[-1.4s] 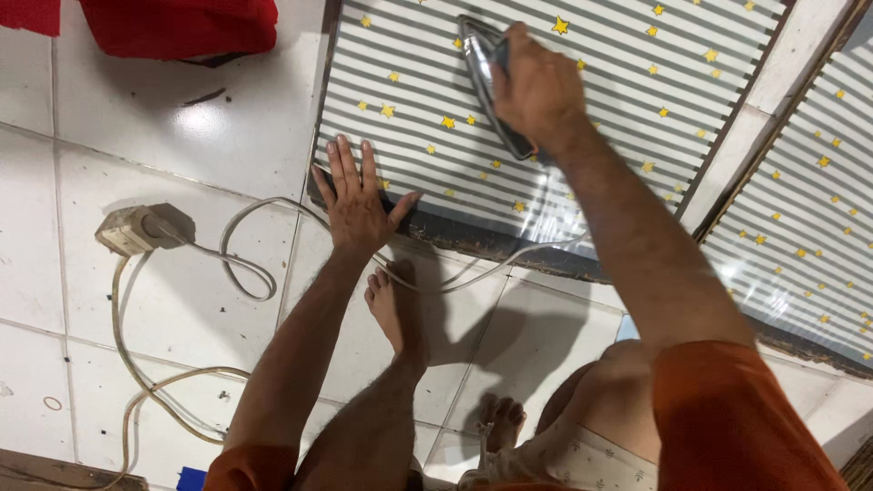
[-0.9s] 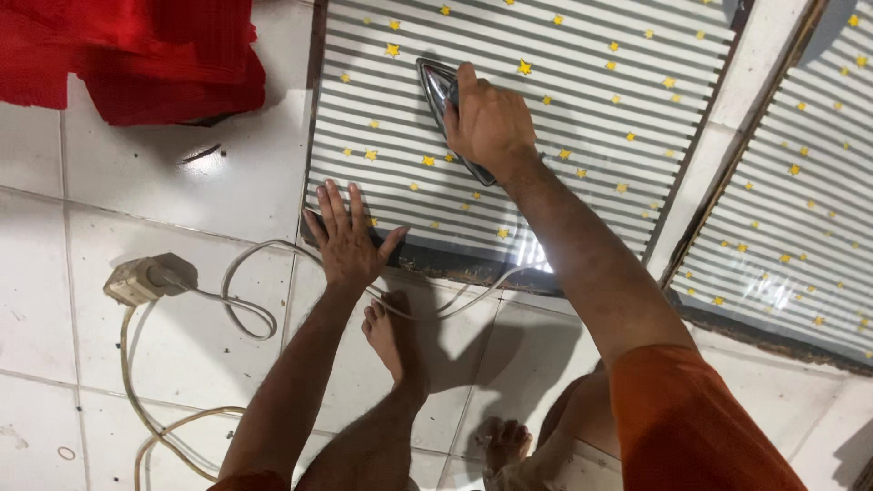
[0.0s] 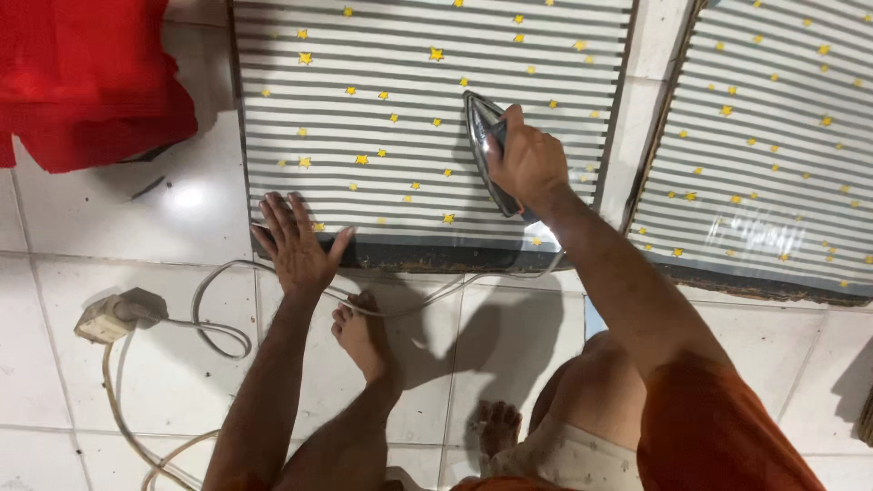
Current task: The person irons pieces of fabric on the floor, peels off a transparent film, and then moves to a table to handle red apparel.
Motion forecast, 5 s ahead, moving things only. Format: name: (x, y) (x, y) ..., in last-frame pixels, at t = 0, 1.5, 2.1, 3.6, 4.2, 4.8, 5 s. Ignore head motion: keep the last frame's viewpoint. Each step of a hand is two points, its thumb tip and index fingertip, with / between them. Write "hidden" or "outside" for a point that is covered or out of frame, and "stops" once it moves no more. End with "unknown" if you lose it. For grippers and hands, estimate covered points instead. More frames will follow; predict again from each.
electric clothes iron: (494, 153) (114, 233) stops
transparent film with yellow stars: (430, 117) (430, 117) (430, 117) (421, 150) (454, 132) (473, 139) (473, 137)
left hand: (355, 239)/(292, 200) (108, 274)/(106, 261) (146, 295)/(129, 292) (345, 247)/(329, 220) (375, 256)/(361, 220) stops
right hand: (490, 148)/(506, 133) (346, 284)/(348, 282) (280, 249)/(279, 224) (293, 183)/(295, 181) (411, 193)/(413, 182) (429, 187)/(432, 185) (432, 185)/(433, 182)

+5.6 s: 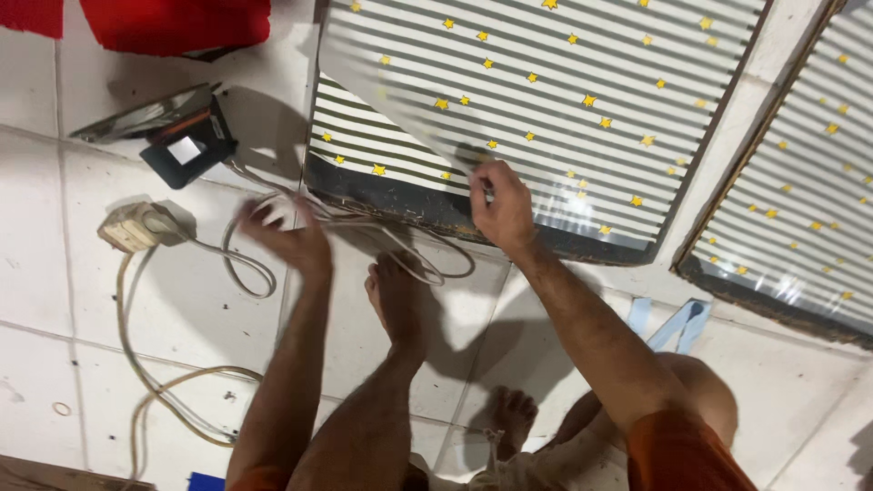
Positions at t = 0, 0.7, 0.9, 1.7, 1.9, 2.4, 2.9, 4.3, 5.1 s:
electric clothes iron: (169, 134) (229, 168) (349, 160) (456, 137) (458, 136) (457, 135) (456, 136) (407, 69) (406, 58)
transparent film with yellow stars: (539, 106) (532, 89) stops
left hand: (302, 196)/(241, 204) (218, 193)/(226, 207) (360, 192)/(360, 205) (405, 213)/(392, 183) (406, 208)/(394, 183) (406, 211)/(394, 183) (406, 210)/(395, 183) (393, 211)/(390, 184) (367, 147)/(315, 105)
right hand: (475, 184)/(474, 183) (377, 261)/(369, 228) (371, 283)/(379, 187) (458, 140)/(459, 101) (459, 142)/(462, 102) (462, 142)/(464, 106) (462, 142)/(462, 106) (398, 57)/(405, 32) (407, 63)/(415, 37)

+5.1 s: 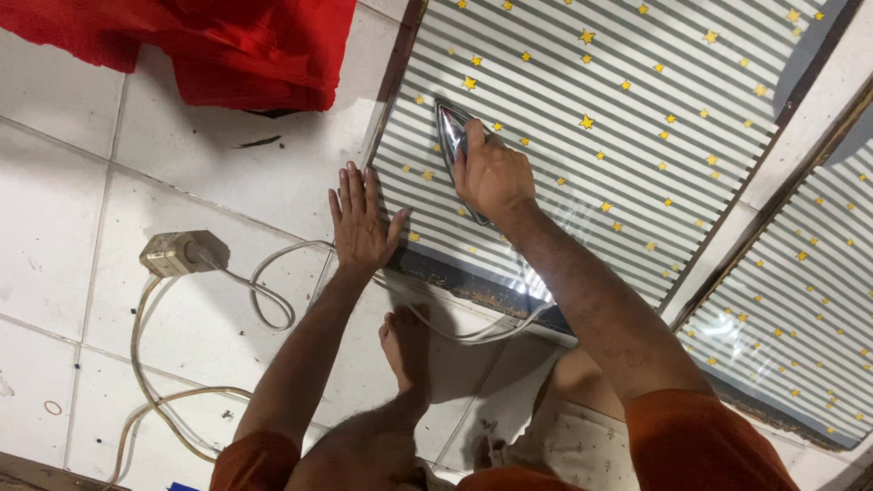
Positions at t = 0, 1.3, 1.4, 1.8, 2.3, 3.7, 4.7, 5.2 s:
electric clothes iron: (460, 154) (499, 120) (499, 120) (498, 125) (502, 133) (815, 471) outside outside
left hand: (409, 217)/(370, 176) (399, 212)/(351, 171) (389, 211)/(358, 179) (385, 234)/(362, 207) (397, 229)/(358, 195) (610, 341)/(635, 310) (631, 329)/(633, 322) (615, 322)/(616, 326)
right hand: (462, 162)/(473, 142) (501, 116)/(512, 99) (500, 116)/(511, 96) (500, 117)/(514, 94) (498, 116)/(513, 93) outside outside outside

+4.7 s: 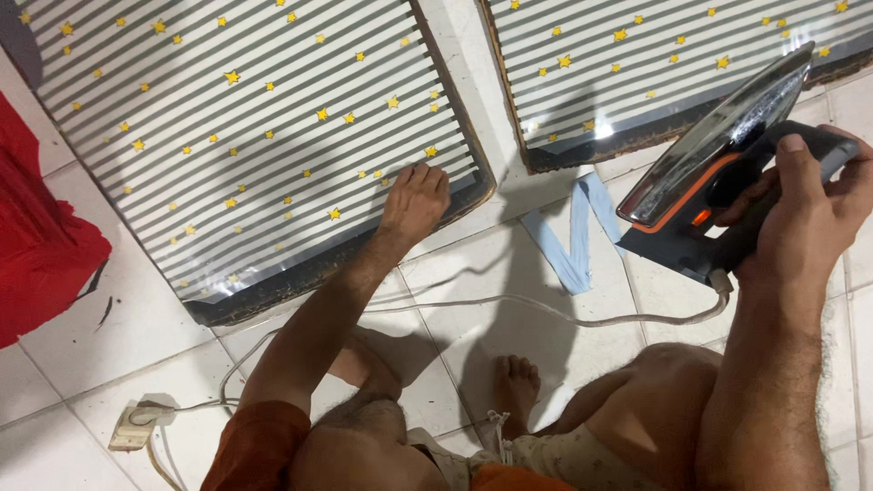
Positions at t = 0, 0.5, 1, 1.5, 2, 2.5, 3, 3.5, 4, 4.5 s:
electric clothes iron: (723, 170) (703, 168) (696, 169) (690, 175) (678, 175) (657, 171) (668, 167) (649, 167) (705, 195) (698, 222)
transparent film with yellow stars: (250, 130) (250, 130) (250, 130) (250, 130) (235, 134) (230, 140) (232, 139) (229, 140) stops
left hand: (444, 189)/(442, 183) (437, 195)/(443, 198) (459, 192)/(466, 183) (462, 194)/(470, 176) (425, 168)/(411, 141) (434, 180)/(418, 184) (413, 178)/(401, 190) (410, 195)/(395, 212) (419, 203)/(410, 216) (438, 198)/(429, 202)
right hand: (791, 150)/(808, 153) (769, 147)/(792, 141) (762, 150)/(782, 145) (755, 152)/(778, 150) (740, 150)/(761, 149) (717, 144)/(738, 140) (725, 143)/(749, 138) (681, 163)/(712, 158) (716, 208)/(754, 214) (689, 243)/(703, 248)

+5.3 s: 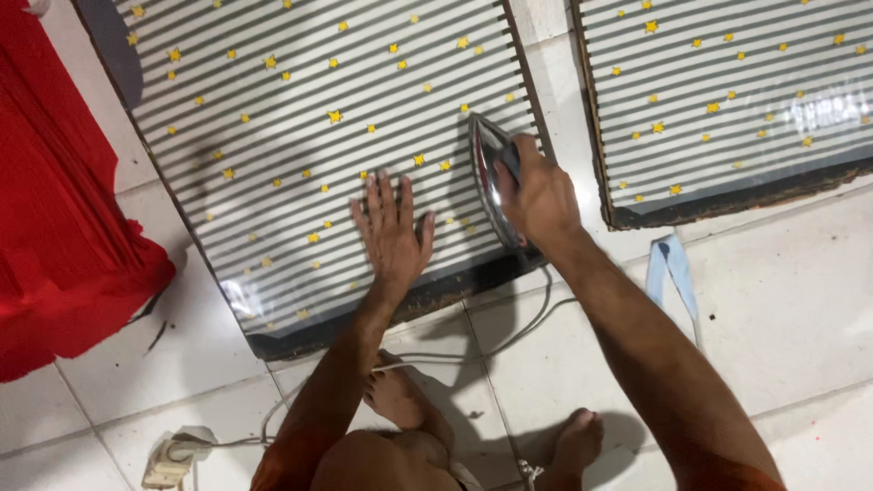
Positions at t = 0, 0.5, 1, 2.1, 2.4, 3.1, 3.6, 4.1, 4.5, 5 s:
electric clothes iron: (503, 184) (474, 124) (479, 158) (481, 173) (486, 175) (482, 175) (480, 178) (161, 410) outside outside
left hand: (432, 216)/(409, 182) (418, 221)/(392, 184) (391, 386)/(370, 362) (368, 437)/(368, 419) (352, 440)/(352, 420) (343, 441)/(341, 416) (348, 429)/(351, 419) (330, 406)/(309, 397) (219, 488)/(237, 470) (156, 455)/(157, 460)
right hand: (501, 173)/(512, 155) (478, 140)/(498, 127) (487, 147)/(506, 113) (486, 143)/(504, 96) (487, 149)/(511, 103) (488, 162)/(500, 93) (491, 162)/(501, 95) (293, 349)/(302, 301) (246, 487)/(240, 482) (496, 169)/(504, 151)

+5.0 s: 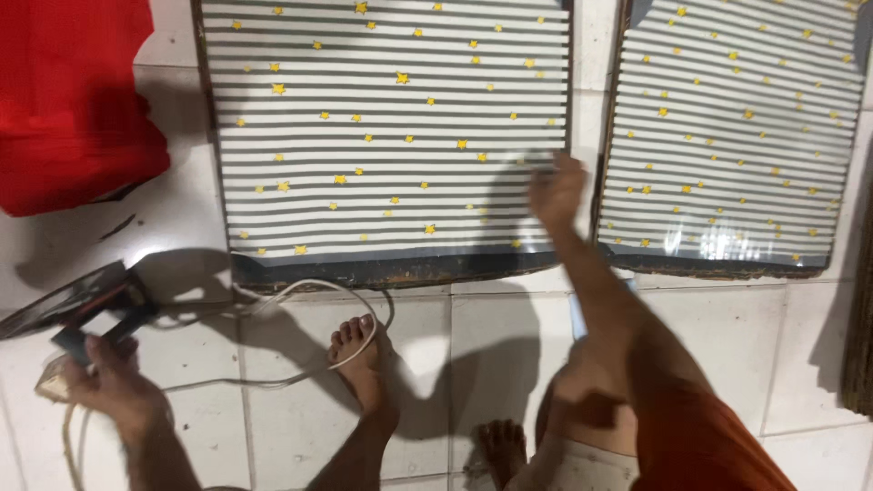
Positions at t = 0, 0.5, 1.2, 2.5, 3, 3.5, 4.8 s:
electric clothes iron: (85, 311) (51, 294) stops
board with star-printed striped fabric: (389, 136) (389, 136) (410, 123) (767, 107) (783, 86) (657, 58) (600, 9)
transparent film with yellow stars: (389, 128) (389, 128) (409, 113) (772, 97) (784, 79) (660, 49) (607, 9)
left hand: (88, 344)/(83, 351) (121, 333)/(108, 351) (242, 311)/(207, 286) (446, 61)/(450, 59) (501, 160)/(503, 158) (190, 210)/(185, 187) unknown
right hand: (536, 170)/(551, 156) (550, 215)/(571, 203) (577, 207)/(583, 214) (807, 246)/(781, 241) (735, 286)/(745, 263) (457, 237)/(451, 211) (454, 204)/(446, 189)

